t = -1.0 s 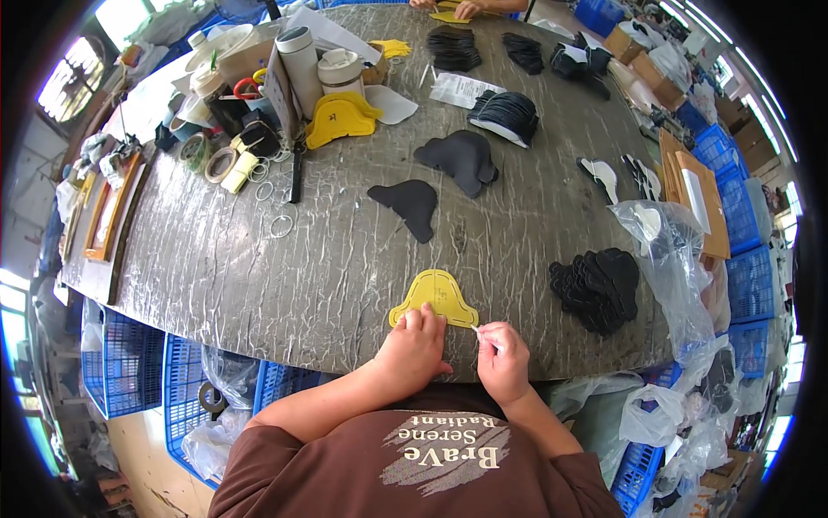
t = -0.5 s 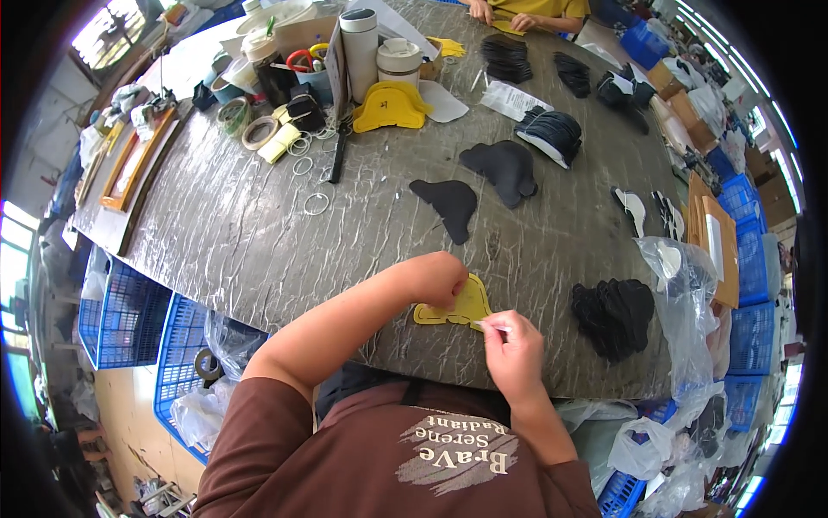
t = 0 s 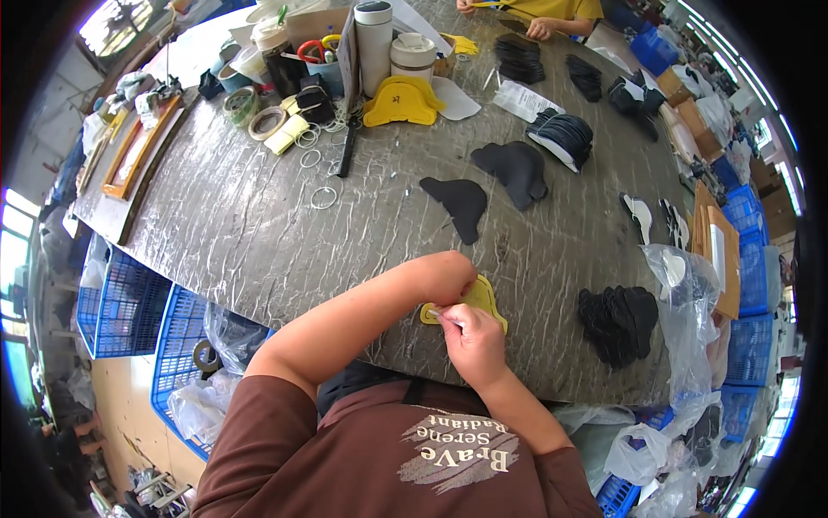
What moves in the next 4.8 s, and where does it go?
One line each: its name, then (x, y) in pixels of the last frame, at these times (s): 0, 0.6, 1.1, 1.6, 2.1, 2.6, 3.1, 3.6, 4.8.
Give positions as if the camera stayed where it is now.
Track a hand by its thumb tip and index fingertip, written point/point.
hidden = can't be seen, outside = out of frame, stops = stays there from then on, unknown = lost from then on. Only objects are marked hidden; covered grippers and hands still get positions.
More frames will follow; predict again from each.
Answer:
yellow pattern template: (476, 302) (461, 302) (461, 302) (463, 303) (466, 304) (459, 295) (423, 259) (428, 256) (401, 240)
white marking pen: (442, 315) (472, 315) (482, 316) (489, 319) (510, 330) hidden hidden hidden hidden
black fabric piece: hidden hidden hidden hidden hidden (456, 318) (444, 336) (473, 338) hidden
black fabric piece: (459, 203) (459, 203) (459, 203) (459, 203) (459, 203) (459, 203) (459, 203) (459, 203) (479, 215)
left hand: (451, 307)/(457, 295) (451, 308)/(455, 295) (452, 310)/(454, 296) (453, 309)/(454, 297) (450, 310)/(451, 297) (440, 276)/(438, 262) (404, 240)/(406, 228) (405, 239)/(406, 226) (391, 222)/(397, 211)
right hand: (441, 317)/(449, 318) (474, 312)/(481, 314) (484, 311)/(491, 314) (492, 316)/(500, 318) (513, 325)/(520, 328) (508, 286)/(502, 272) (458, 309)/(463, 294) (489, 326)/(493, 312) (456, 247)/(472, 237)

